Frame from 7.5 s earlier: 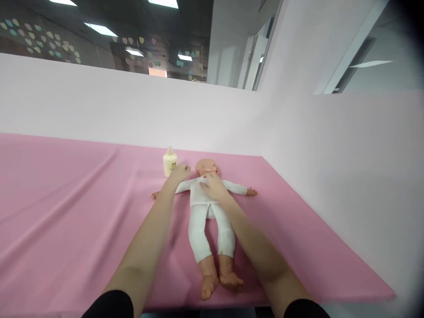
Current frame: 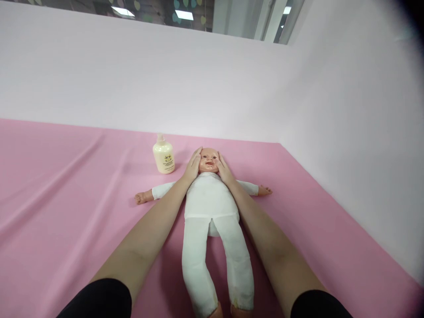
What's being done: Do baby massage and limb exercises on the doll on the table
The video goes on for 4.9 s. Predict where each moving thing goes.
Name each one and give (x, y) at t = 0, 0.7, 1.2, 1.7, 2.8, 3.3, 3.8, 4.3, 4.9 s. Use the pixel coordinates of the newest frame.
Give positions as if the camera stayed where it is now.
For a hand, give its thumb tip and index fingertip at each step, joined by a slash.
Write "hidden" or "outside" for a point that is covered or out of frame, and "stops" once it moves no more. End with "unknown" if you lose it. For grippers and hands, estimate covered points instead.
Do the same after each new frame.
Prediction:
left hand: (199, 154)/(203, 147) (202, 155)/(202, 148) (208, 160)/(202, 148) (198, 154)/(201, 148) (209, 160)/(204, 148) (202, 156)/(203, 148) (203, 156)/(203, 147) stops
right hand: (216, 159)/(218, 150) (218, 155)/(217, 149) (212, 160)/(218, 149) (221, 156)/(217, 150) (212, 158)/(217, 150) (221, 155)/(217, 150) (221, 156)/(213, 158) (218, 156)/(216, 152) (210, 161)/(216, 151)

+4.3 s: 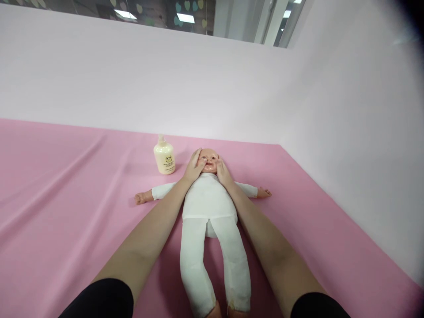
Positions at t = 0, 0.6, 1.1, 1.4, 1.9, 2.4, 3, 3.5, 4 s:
left hand: (206, 159)/(203, 148) (205, 159)/(202, 149) (198, 153)/(201, 150) (197, 154)/(199, 152) (209, 166)/(200, 148) (201, 155)/(200, 149) (207, 174)/(198, 148) (205, 175)/(198, 149) (205, 170)/(198, 149)
right hand: (218, 158)/(216, 154) (210, 162)/(216, 152) (220, 158)/(215, 154) (220, 157)/(214, 155) (207, 167)/(218, 151) (215, 160)/(218, 151) (208, 174)/(219, 152) (209, 175)/(219, 152) (216, 173)/(217, 152)

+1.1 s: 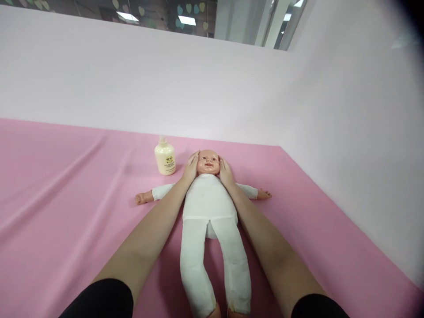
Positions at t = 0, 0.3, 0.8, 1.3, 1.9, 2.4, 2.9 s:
left hand: (199, 154)/(201, 151) (197, 155)/(200, 153) (209, 167)/(201, 149) (201, 156)/(200, 149) (208, 175)/(198, 149) (205, 176)/(199, 150) (205, 171)/(199, 150)
right hand: (220, 159)/(216, 155) (220, 158)/(214, 156) (207, 168)/(219, 152) (216, 161)/(219, 152) (208, 175)/(220, 153) (209, 176)/(219, 153) (217, 174)/(218, 153)

